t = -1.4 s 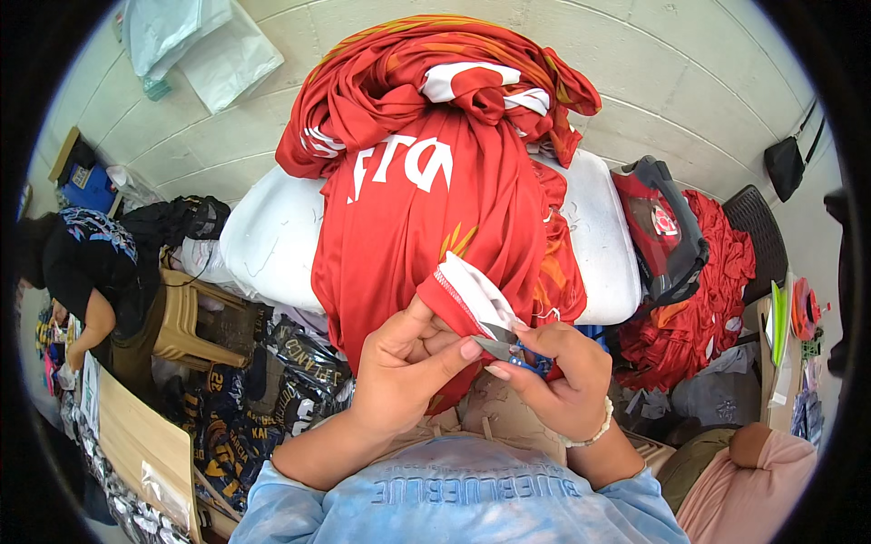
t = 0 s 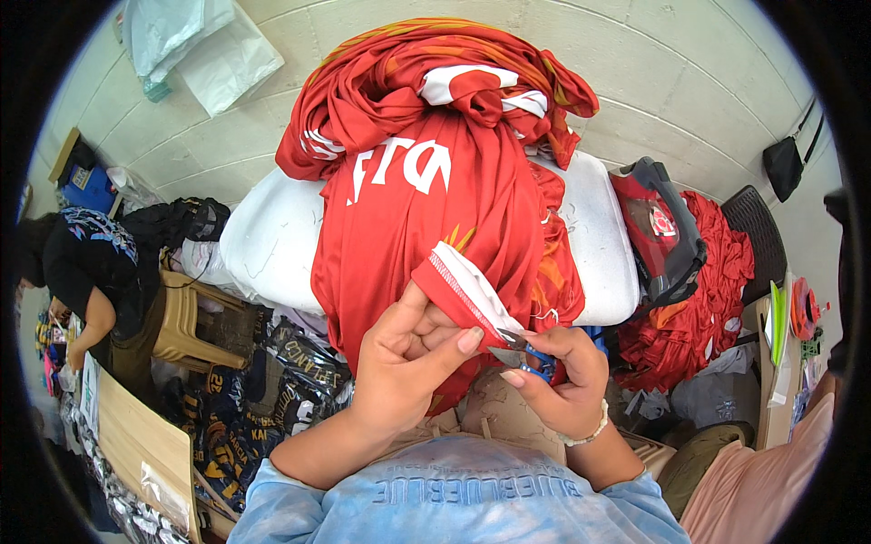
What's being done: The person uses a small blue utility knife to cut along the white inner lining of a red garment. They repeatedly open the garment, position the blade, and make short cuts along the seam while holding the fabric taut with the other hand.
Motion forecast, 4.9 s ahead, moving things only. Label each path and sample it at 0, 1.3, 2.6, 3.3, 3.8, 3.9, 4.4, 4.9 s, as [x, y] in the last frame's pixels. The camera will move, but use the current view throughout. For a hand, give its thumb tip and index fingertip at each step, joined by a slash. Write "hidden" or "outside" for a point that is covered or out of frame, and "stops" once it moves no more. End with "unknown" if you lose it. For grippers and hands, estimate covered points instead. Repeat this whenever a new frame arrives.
left hand: [471, 338]/[457, 265] [475, 350]/[453, 265] [476, 334]/[460, 265] [477, 340]/[461, 268] [466, 331]/[445, 259] [465, 334]/[446, 261] [471, 337]/[443, 258] [429, 299]/[417, 251]
right hand: [502, 376]/[529, 341] [502, 368]/[526, 338] [502, 363]/[525, 334] [498, 362]/[515, 345] [495, 371]/[523, 336] [493, 370]/[522, 335] [496, 364]/[521, 332] [513, 362]/[521, 344]

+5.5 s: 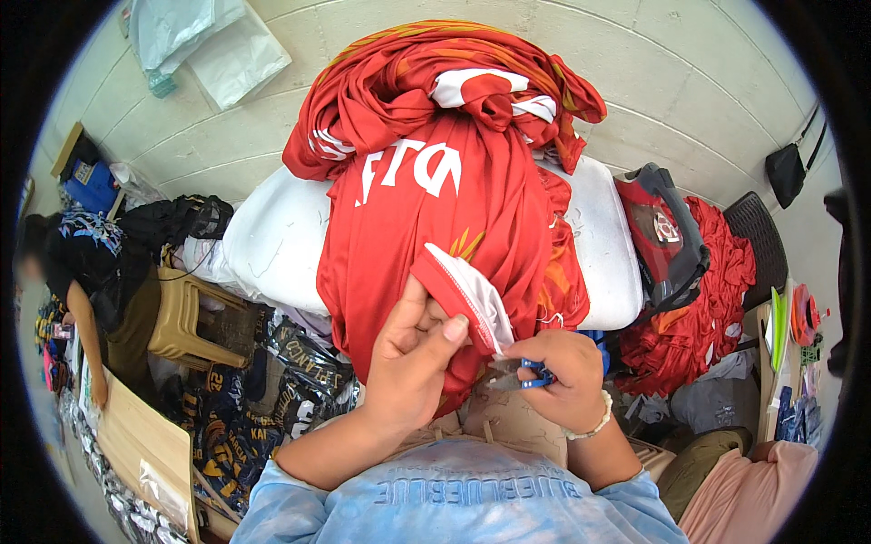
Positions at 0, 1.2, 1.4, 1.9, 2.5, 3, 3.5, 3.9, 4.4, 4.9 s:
small blue thread snips: [528, 374] [546, 384] [553, 386] [550, 358] [527, 361] [525, 358] [527, 349] [533, 361] [525, 355] [526, 351]
left hand: [461, 320]/[439, 256] [458, 323]/[484, 306] [443, 308]/[460, 276] [474, 335]/[459, 269] [475, 346]/[459, 271] [475, 350]/[460, 272] [474, 347]/[451, 267] [457, 326]/[430, 255] [474, 337]/[454, 266] [474, 341]/[452, 269]
right hand: [515, 368]/[510, 350] [537, 384]/[525, 370] [541, 387]/[528, 369] [518, 386]/[540, 339] [499, 378]/[527, 343] [498, 375]/[523, 343] [501, 366]/[524, 345] [502, 368]/[520, 349] [495, 372]/[526, 342] [500, 365]/[525, 341]

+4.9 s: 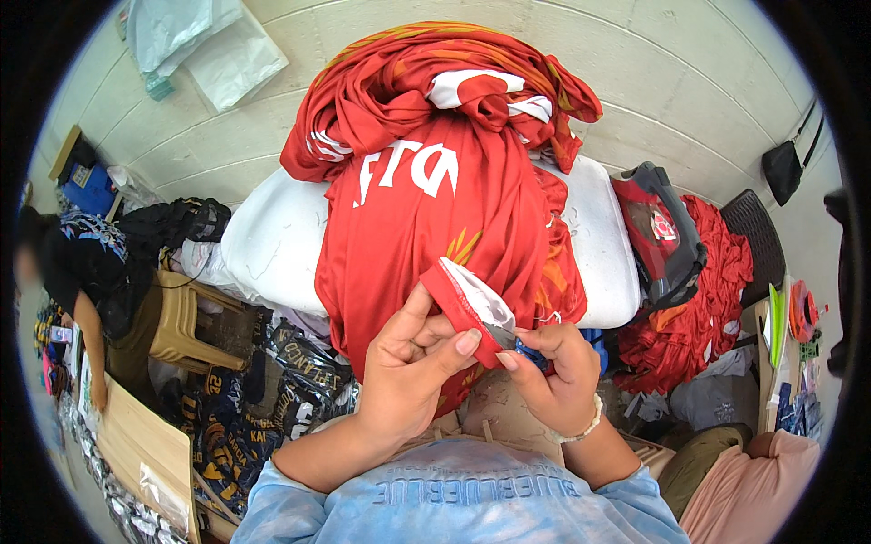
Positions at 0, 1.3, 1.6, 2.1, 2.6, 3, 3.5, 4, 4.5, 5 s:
red jersey with white lining: [434, 260] [433, 259] [434, 259] [434, 259] [434, 260] [433, 261] [433, 261] [435, 266] [451, 242] [440, 246]
small blue thread snips: [524, 350] [528, 353] [548, 347] [547, 350] [558, 335] [547, 343] [565, 319] [602, 334] [636, 337] [618, 342]
left hand: [473, 340]/[450, 269] [484, 355]/[466, 282] [485, 354]/[468, 288] [484, 357]/[470, 296] [487, 360]/[478, 295] [474, 367]/[493, 302] [479, 360]/[484, 295] [479, 320]/[461, 307] unknown
right hand: [499, 363]/[523, 339] [502, 366]/[533, 333] [516, 355]/[554, 327] [518, 357]/[555, 327] [523, 361]/[555, 315] [516, 339]/[532, 312] [542, 319]/[529, 315] [570, 323]/[560, 317] [618, 325]/[605, 320] [595, 336]/[585, 330]

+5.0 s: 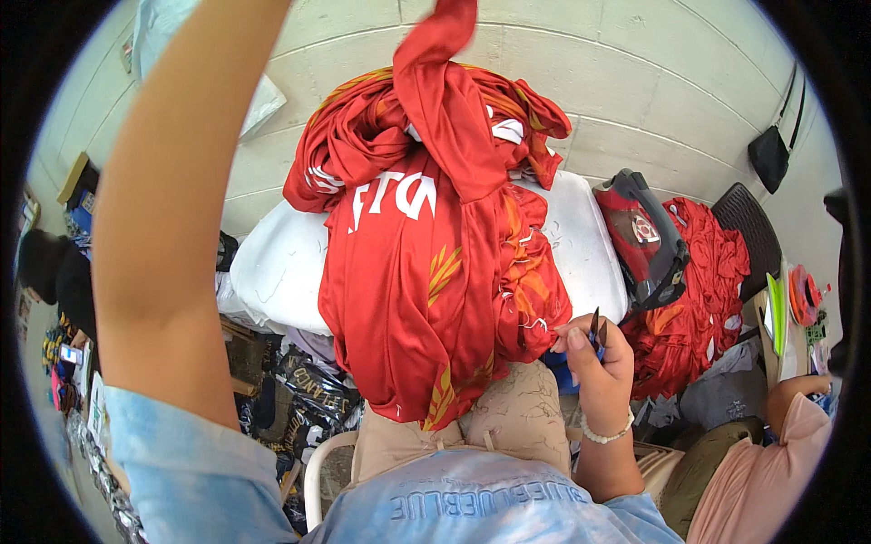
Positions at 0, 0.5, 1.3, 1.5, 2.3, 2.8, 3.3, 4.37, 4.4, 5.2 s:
red jersey with white lining: [429, 265] [423, 267] [414, 297] [399, 313] [422, 294] [406, 314] [406, 326] [407, 322] [406, 322] [396, 268]
small blue thread snips: [596, 340] [532, 346] [509, 369] [488, 397] [501, 407] [461, 447] [515, 402] [611, 323] [614, 321] [727, 54]
left hand: outside [421, 349]/[400, 343] [438, 460]/[439, 443] [366, 464]/[376, 434] [375, 437]/[376, 426] [424, 464]/[417, 444] [413, 398]/[421, 399] [325, 366]/[343, 347] [323, 364]/[340, 346] [254, 295]/[251, 287]
right hand: [573, 336]/[564, 332] [504, 346]/[503, 333] [478, 376]/[484, 358] [457, 409]/[481, 401] [484, 408]/[476, 410] [429, 471]/[434, 447] [478, 420]/[487, 402] [578, 314]/[578, 323] [582, 311]/[582, 323] [704, 57]/[684, 38]

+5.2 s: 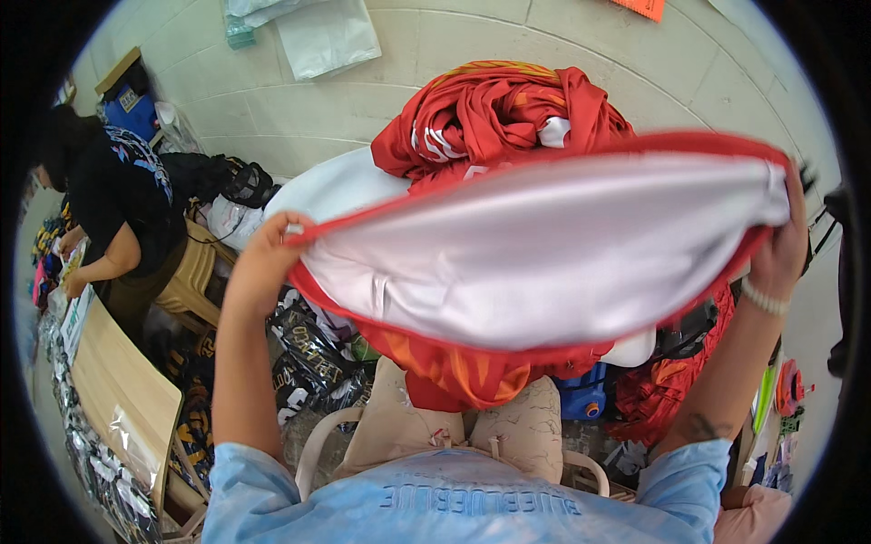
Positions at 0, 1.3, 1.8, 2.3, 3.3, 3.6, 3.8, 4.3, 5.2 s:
red jersey with white lining: [517, 258] [526, 212] [520, 234] [522, 251] stops
small blue thread snips: [806, 178] [508, 370] [529, 406] [555, 384] [535, 346] [523, 346] [519, 349] [521, 352] [582, 313]
left hand: [312, 239]/[312, 229] [442, 202]/[391, 219] [377, 210]/[394, 220] [382, 252]/[420, 235] [459, 327]/[450, 268] [466, 333]/[453, 273] [470, 341]/[457, 278] [474, 348]/[468, 285] [479, 343]/[469, 287]
right hand: [789, 174]/[780, 152] [508, 342]/[496, 325] [523, 375]/[515, 359] [524, 396]/[533, 362] [511, 364]/[531, 325] [501, 367]/[525, 322] [497, 368]/[523, 326] [499, 367]/[524, 331] [585, 308]/[572, 286]

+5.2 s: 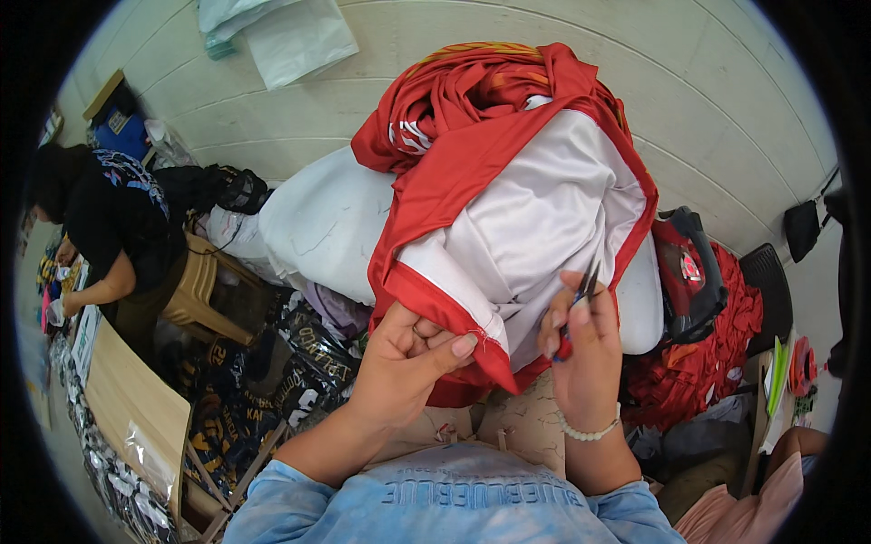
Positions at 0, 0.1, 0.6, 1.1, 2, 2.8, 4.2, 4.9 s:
small blue thread snips: [577, 306] [550, 324] [522, 398] [533, 364] [518, 377] [505, 360] [514, 364] [499, 386]
left hand: [466, 345]/[453, 286] [463, 343]/[454, 285] [464, 344]/[452, 287] [448, 331]/[435, 269] [447, 327]/[433, 271] [455, 354]/[446, 292] [461, 358]/[452, 292] [430, 245]/[387, 208]
right hand: [579, 301]/[566, 277] [546, 329]/[549, 295] [504, 369]/[500, 351] [507, 383]/[533, 344] [482, 389]/[502, 349] [486, 381]/[508, 344] [494, 380]/[515, 348] [477, 399]/[484, 371]

